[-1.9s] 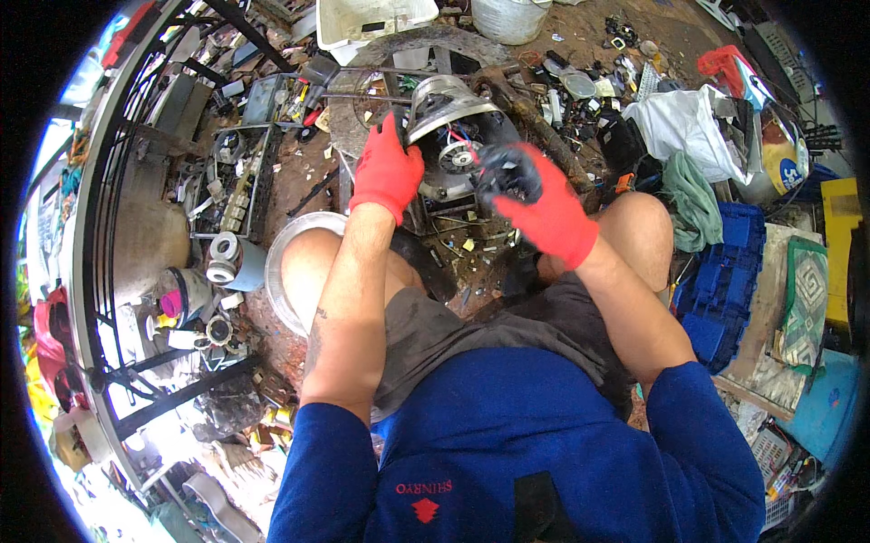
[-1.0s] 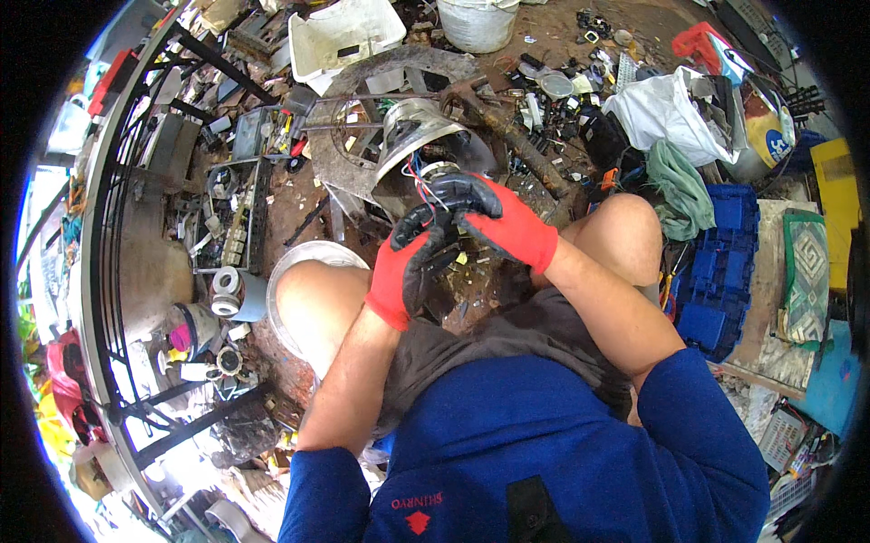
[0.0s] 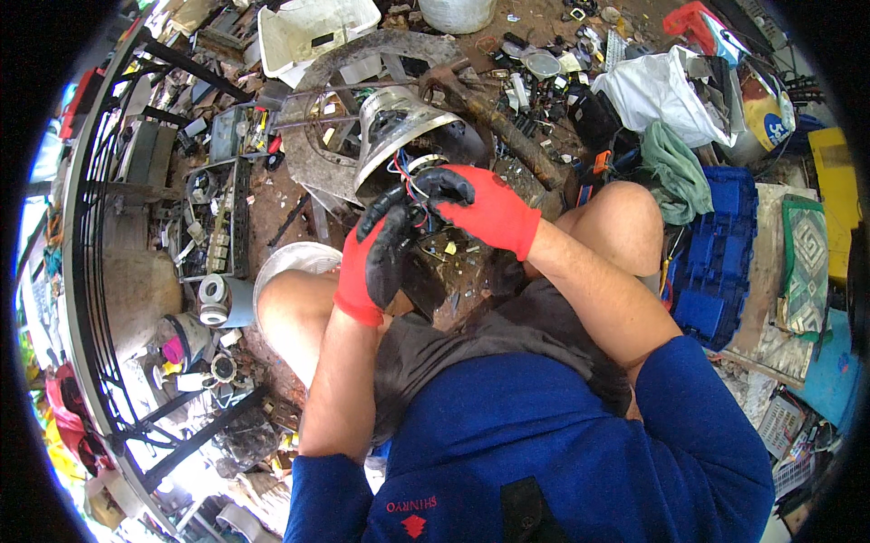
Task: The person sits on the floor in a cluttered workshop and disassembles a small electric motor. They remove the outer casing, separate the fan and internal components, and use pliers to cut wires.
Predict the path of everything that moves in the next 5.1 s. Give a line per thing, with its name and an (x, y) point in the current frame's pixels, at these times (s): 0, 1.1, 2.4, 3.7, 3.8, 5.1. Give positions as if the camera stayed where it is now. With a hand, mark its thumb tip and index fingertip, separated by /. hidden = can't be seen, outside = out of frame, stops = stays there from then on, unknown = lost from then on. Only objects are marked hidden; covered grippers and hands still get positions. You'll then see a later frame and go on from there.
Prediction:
black plastic switch assembly: (416, 221) (416, 221) (415, 223) (377, 209) (376, 209) hidden
left hand: (401, 213)/(414, 196) (408, 211)/(419, 204) (408, 222)/(412, 193) (344, 187)/(371, 180) (342, 189)/(369, 182) (379, 198)/(364, 181)
right hand: (439, 207)/(424, 183) (436, 205)/(423, 177) (436, 213)/(420, 196) (421, 178)/(415, 146) (422, 178)/(416, 146) (421, 172)/(405, 151)

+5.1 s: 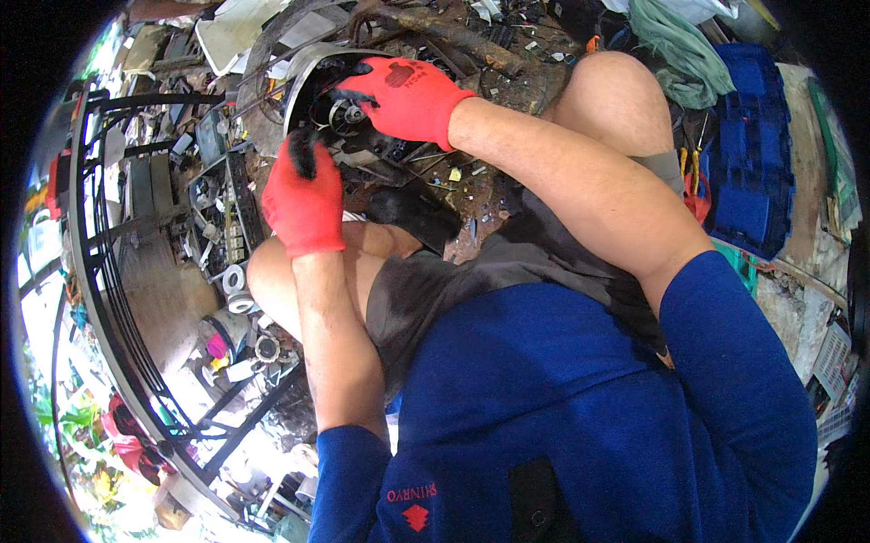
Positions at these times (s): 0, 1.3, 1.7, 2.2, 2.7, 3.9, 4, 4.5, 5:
silver motor housing with fan and wires: (333, 92) (321, 118) (321, 110) (325, 105) (329, 102) (313, 130) (317, 134) (362, 138) (384, 121)
black plastic switch assembly: hidden (313, 172) (365, 155) (380, 143) (376, 145) hidden hidden hidden hidden
left hand: (322, 145)/(305, 135) (279, 159)/(295, 146) (329, 154)/(331, 135) (368, 165)/(353, 132) (319, 141)/(257, 119) (260, 143)/(251, 133) (252, 148)/(244, 138) (300, 147)/(286, 132) (318, 125)/(305, 111)
right hand: (363, 104)/(341, 90) (366, 133)/(326, 115) (392, 168)/(346, 118) (381, 119)/(370, 107) (381, 117)/(370, 103) (317, 102)/(324, 85) (315, 97)/(322, 80) (363, 95)/(363, 75) (385, 81)/(381, 65)

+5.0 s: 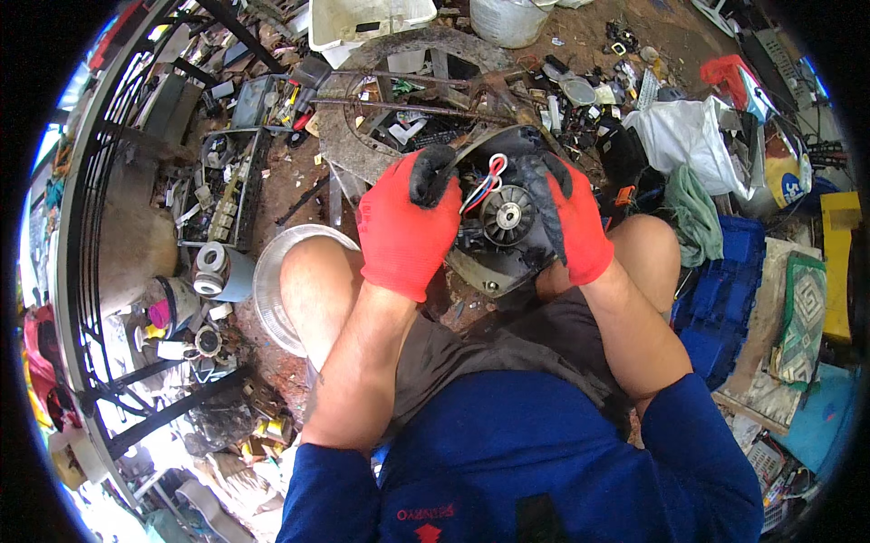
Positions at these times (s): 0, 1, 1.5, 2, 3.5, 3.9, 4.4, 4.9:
left hand: (447, 177)/(439, 156) (453, 162)/(444, 143) (469, 192)/(459, 159) (469, 184)/(460, 150) (467, 169)/(446, 149) (454, 184)/(452, 150) (451, 181)/(438, 146) (444, 179)/(437, 139)
right hand: (518, 177)/(513, 158) (526, 146)/(511, 143) (529, 146)/(512, 144) (513, 154)/(502, 148) (486, 173)/(493, 146) (506, 162)/(511, 145) (531, 184)/(522, 164) (565, 176)/(548, 160)

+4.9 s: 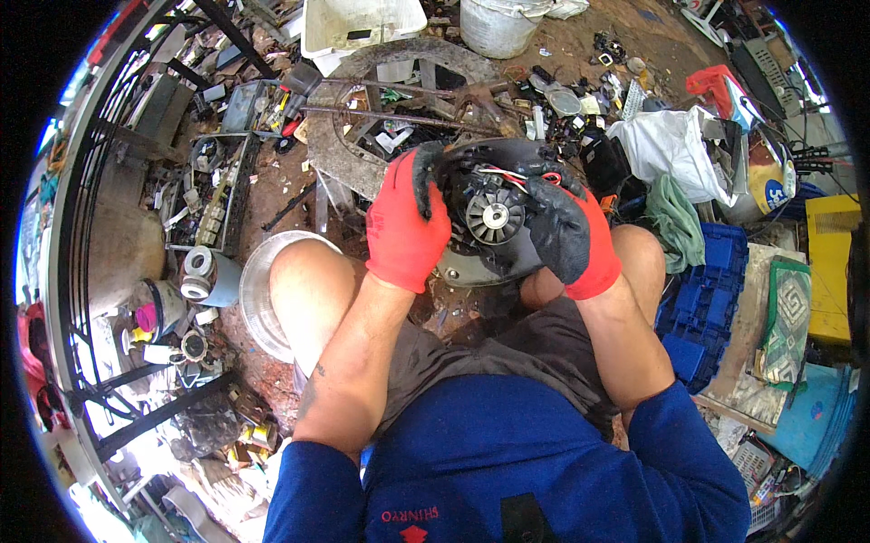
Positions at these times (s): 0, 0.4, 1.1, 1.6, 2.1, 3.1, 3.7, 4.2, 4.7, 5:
silver motor housing with fan and wires: (492, 210) (466, 147) (463, 146) (448, 150) (442, 154) (449, 151) (443, 149) (447, 151) stops
black plastic switch assembly: hidden hidden (438, 208) (442, 224) (431, 222) (417, 222) (421, 215) (427, 206) stops
left hand: (431, 187)/(425, 148) (406, 162)/(395, 133) (443, 220)/(430, 174) (433, 215)/(436, 203) (419, 221)/(415, 209) (408, 209)/(411, 202) (407, 215)/(410, 198) (403, 221)/(408, 194) (413, 209)/(425, 185) (407, 210)/(409, 189)
right hand: (548, 186)/(532, 169) (485, 205)/(468, 184) (475, 211)/(466, 176) (464, 221)/(458, 170) (449, 226)/(452, 169) (448, 223)/(442, 160) (445, 220)/(441, 160) (444, 206)/(441, 162) (444, 219)/(444, 170) (444, 226)/(440, 175)

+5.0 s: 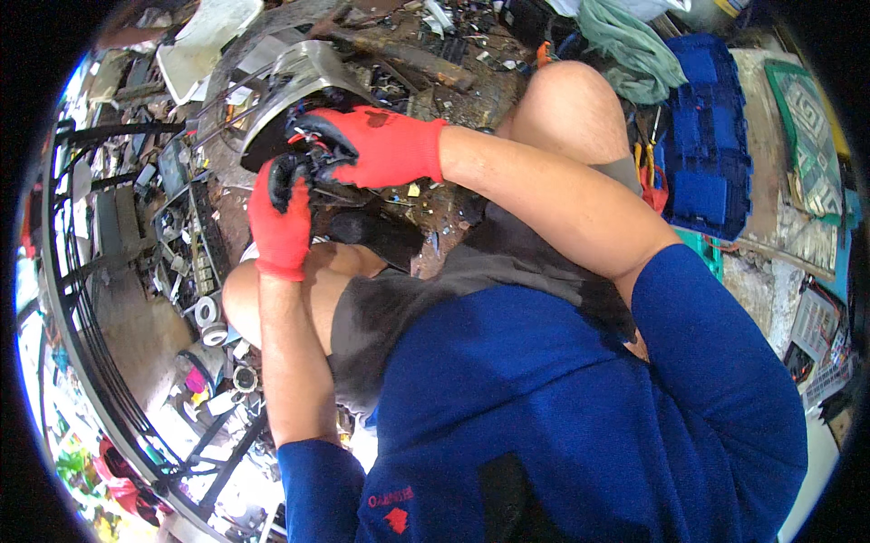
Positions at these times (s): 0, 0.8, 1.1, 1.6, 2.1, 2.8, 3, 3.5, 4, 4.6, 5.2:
black plastic switch assembly: (313, 166) (321, 186) (298, 203) (293, 203) (289, 203) (301, 199) (309, 195) (313, 195) (320, 196) (319, 209) (321, 207)
yellow-handled cutting pliers: (644, 160) (644, 160) (644, 160) (644, 160) (644, 160) (644, 160) (644, 160) (644, 160) (643, 154) (676, 145) (667, 112)
left hand: (299, 181)/(290, 162) (317, 188)/(312, 166) (265, 201)/(287, 177) (270, 210)/(273, 174) (281, 215)/(274, 177) (278, 209)/(283, 190) (289, 187)/(296, 174) (304, 190)/(305, 165) (312, 196)/(316, 169) (313, 197)/(313, 158) (316, 192)/(322, 180)
right hand: (333, 175)/(303, 135) (354, 164)/(322, 111) (355, 155)/(333, 98) (352, 160)/(334, 98) (354, 162)/(333, 103) (355, 163)/(334, 109) (353, 170)/(333, 111) (469, 124)/(447, 77) (626, 167)/(653, 158) (692, 158)/(674, 132) (642, 143)/(627, 94)

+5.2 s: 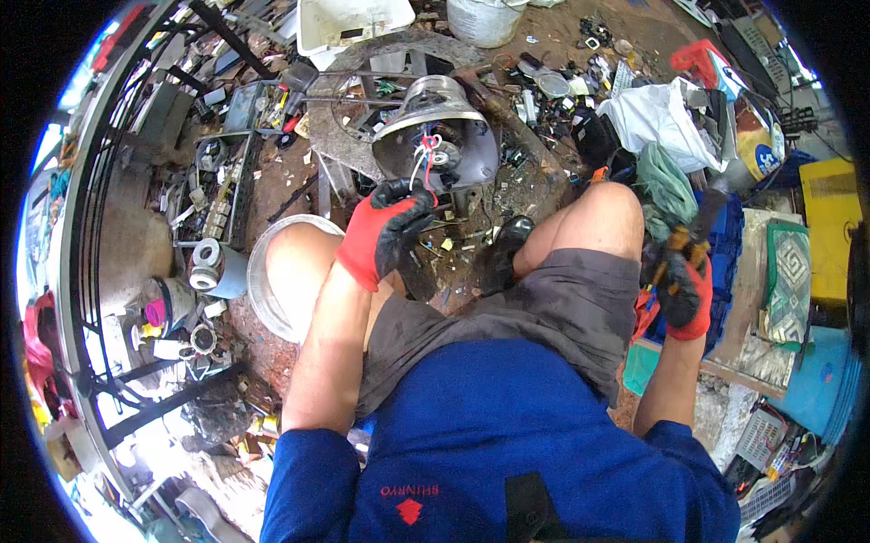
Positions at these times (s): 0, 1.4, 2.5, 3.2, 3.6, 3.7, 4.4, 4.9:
yellow-handled cutting pliers: (689, 238) (473, 227) stops
left hand: (420, 196)/(425, 190) (388, 182)/(408, 188) (407, 179)/(416, 184) (389, 180)/(410, 179) (386, 178)/(412, 178) (386, 177)/(415, 178) (392, 175)/(423, 178) (396, 176)/(421, 171)
right hand: (661, 259)/(661, 224) (484, 255)/(482, 213) (473, 253)/(484, 207) (470, 250)/(460, 233) (480, 251)/(482, 211) (480, 252)/(482, 208) (477, 247)/(483, 204) (472, 247)/(464, 246)

